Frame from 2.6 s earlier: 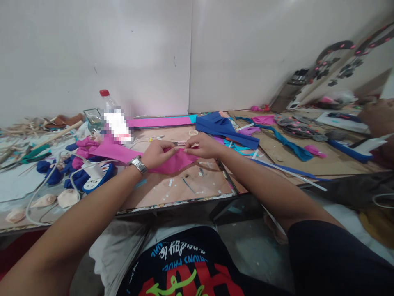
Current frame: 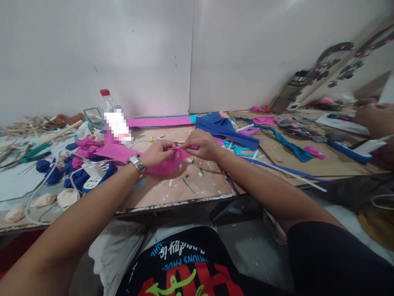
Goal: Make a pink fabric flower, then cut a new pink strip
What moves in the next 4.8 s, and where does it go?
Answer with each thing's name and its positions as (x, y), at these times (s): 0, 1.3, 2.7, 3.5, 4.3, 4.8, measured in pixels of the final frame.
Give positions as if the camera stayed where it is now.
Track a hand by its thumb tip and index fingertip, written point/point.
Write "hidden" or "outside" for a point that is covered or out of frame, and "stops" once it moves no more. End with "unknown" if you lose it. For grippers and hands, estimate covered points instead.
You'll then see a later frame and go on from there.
pink fabric strip: (171, 164) (170, 164) (173, 153) (174, 157) (174, 161) (175, 161)
left hand: (176, 151)/(175, 155) (180, 149)/(178, 152) (166, 146)/(169, 143) (172, 145)/(171, 147) (178, 149)/(175, 155) (179, 153)/(173, 156)

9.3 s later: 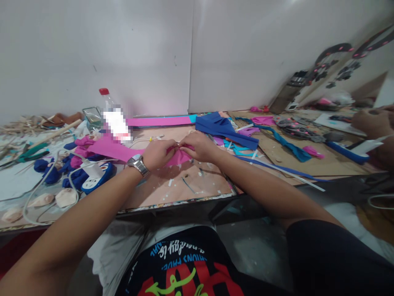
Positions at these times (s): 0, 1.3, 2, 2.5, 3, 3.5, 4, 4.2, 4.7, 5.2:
left hand: (176, 149)/(177, 150) (179, 152)/(177, 153) (180, 146)/(176, 153) (179, 145)/(176, 152) (179, 150)/(179, 152) (180, 153)/(179, 154) (180, 154)/(179, 156) (178, 154)/(177, 158) (170, 153)/(174, 155) (173, 155)/(173, 159)

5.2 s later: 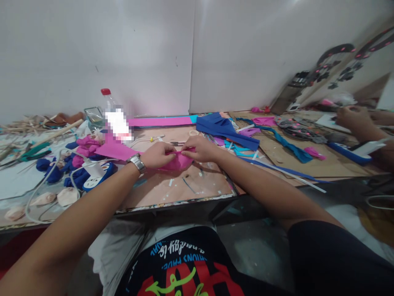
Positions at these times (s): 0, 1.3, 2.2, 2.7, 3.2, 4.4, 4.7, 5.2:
pink fabric strip: (176, 164) (174, 163) (170, 161) (170, 162) (171, 162) (178, 158) stops
left hand: (174, 155)/(174, 159) (177, 152)/(175, 158) (174, 148)/(175, 155) (178, 148)/(174, 156) (179, 147)/(175, 156) (179, 149)/(176, 152) (179, 150)/(179, 151) (175, 152)/(177, 151)

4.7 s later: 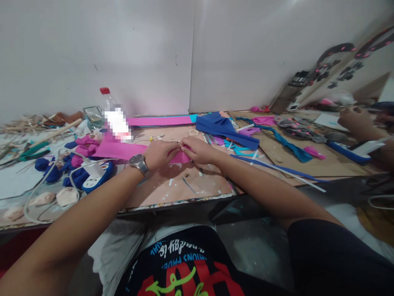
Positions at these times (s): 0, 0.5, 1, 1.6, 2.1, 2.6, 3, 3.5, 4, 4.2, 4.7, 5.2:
pink fabric strip: (179, 158) (179, 155) (179, 155) (179, 155) (179, 155) (176, 157) (175, 160) (173, 160) (168, 160) (169, 159) (173, 159) (178, 154)
left hand: (179, 150)/(178, 150) (175, 151)/(176, 151) (174, 151)/(176, 150) (175, 151)/(177, 151) (177, 150)/(176, 150) (177, 149)/(173, 154) (179, 151)/(173, 157) (180, 150)/(174, 157) (172, 146)/(178, 150) (176, 144)/(177, 152) (178, 145)/(178, 150) (178, 145)/(176, 147)

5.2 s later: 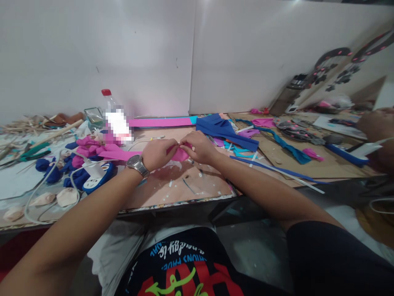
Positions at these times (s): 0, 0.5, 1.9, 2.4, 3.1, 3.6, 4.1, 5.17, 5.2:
left hand: (178, 147)/(177, 148) (179, 148)/(178, 149) (176, 152)/(176, 151) (176, 153)/(175, 152) (177, 153)/(175, 153) (176, 152)/(175, 154) (175, 150)/(175, 153) (170, 150)/(174, 154) (170, 150)/(173, 153)

